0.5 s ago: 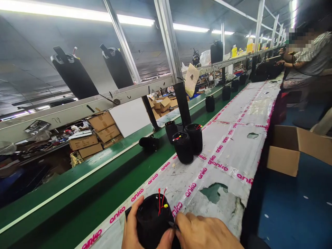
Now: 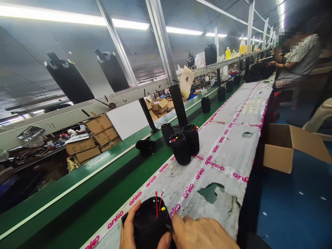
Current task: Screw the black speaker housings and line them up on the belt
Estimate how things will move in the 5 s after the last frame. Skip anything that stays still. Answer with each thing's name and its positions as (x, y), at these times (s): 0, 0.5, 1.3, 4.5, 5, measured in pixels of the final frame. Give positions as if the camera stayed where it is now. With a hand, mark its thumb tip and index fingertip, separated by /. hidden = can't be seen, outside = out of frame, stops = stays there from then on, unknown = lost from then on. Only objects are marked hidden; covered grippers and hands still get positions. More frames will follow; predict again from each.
black speaker housing with red wires: hidden (148, 222) (150, 224) (149, 228) (151, 228)
yellow and black hand tool: hidden hidden hidden (180, 227) (172, 226)

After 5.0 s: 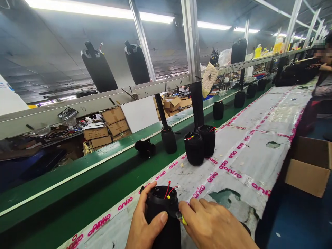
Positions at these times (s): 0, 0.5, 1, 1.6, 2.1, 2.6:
yellow and black hand tool: (183, 219) (183, 225) (182, 227) (183, 225) (186, 227) (190, 227)
left hand: (165, 210)/(155, 184) (172, 221)/(159, 186) (171, 222)/(160, 187) (168, 223)/(161, 187) (174, 227)/(164, 188) (175, 230)/(165, 189)
right hand: (191, 216)/(184, 216) (200, 221)/(187, 220) (196, 221)/(186, 222) (192, 219)/(185, 222) (197, 220)/(188, 223) (199, 218)/(189, 222)

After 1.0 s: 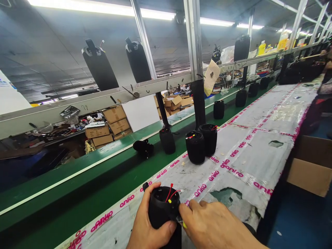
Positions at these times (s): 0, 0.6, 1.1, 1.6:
yellow and black hand tool: (183, 224) (185, 222) (188, 223) (191, 223)
left hand: (172, 219)/(161, 184) (170, 219)/(163, 185) (175, 224)/(166, 186) (177, 226)/(166, 186)

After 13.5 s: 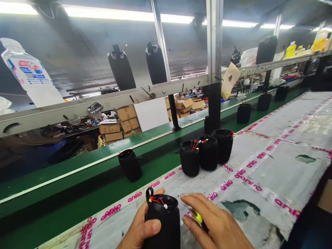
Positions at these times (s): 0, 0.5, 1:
yellow and black hand tool: (198, 217) (186, 206) hidden
left hand: (158, 220)/(160, 192) (178, 237)/(168, 192) (159, 216)/(166, 196)
right hand: (190, 216)/(181, 199) (177, 208)/(181, 219) unknown

